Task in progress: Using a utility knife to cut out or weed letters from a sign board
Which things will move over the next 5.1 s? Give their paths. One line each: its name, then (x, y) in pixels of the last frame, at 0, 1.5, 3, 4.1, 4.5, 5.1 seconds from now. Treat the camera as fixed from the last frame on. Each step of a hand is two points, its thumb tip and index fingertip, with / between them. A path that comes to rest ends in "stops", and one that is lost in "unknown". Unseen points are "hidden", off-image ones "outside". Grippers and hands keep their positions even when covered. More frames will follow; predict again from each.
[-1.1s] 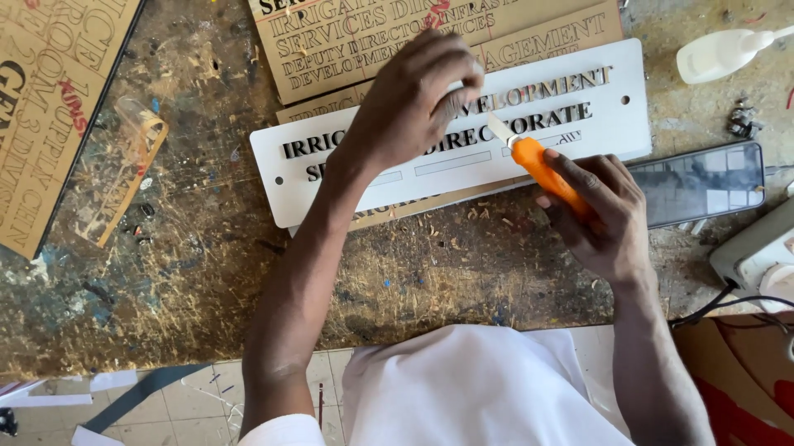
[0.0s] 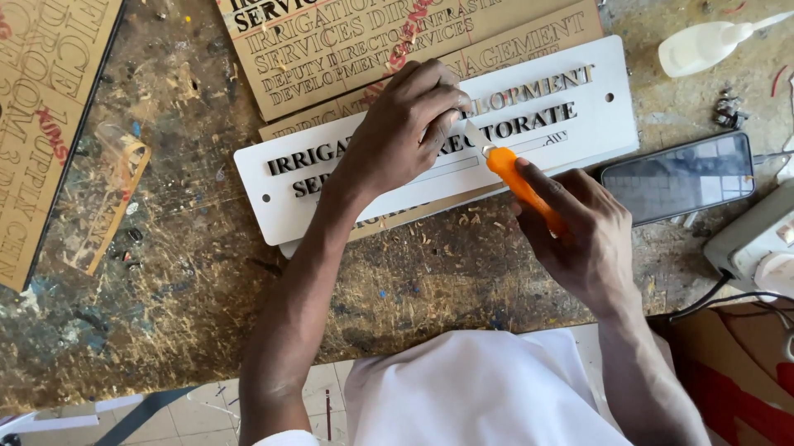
orange utility knife: (516, 178) (530, 159) (535, 123) (558, 149) (551, 161) (517, 173)
left hand: (460, 111)/(465, 111) (439, 123)/(481, 93) (438, 35)/outside (476, 118)/(470, 102) (479, 110)/(473, 103) (454, 118)/(484, 108)
right hand: (518, 207)/(522, 163) (530, 189)/(542, 147) (538, 156)/(548, 110) (568, 181)/(568, 133) (560, 186)/(552, 137) (519, 202)/(515, 148)

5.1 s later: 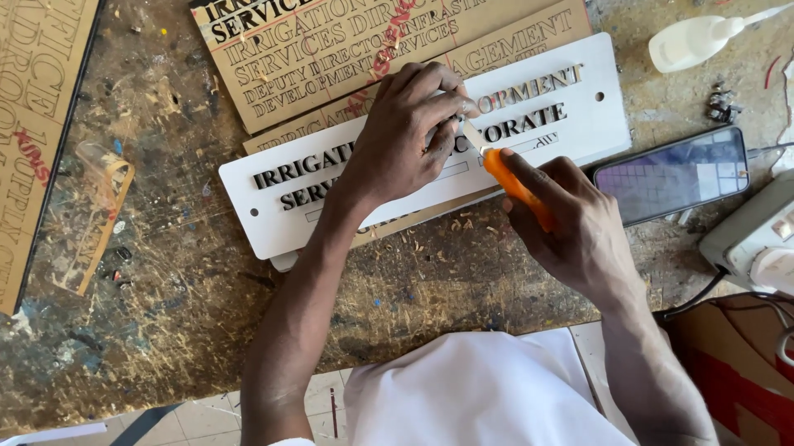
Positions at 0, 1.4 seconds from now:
right hand: (512, 207)/(507, 152) (535, 190)/(522, 150)

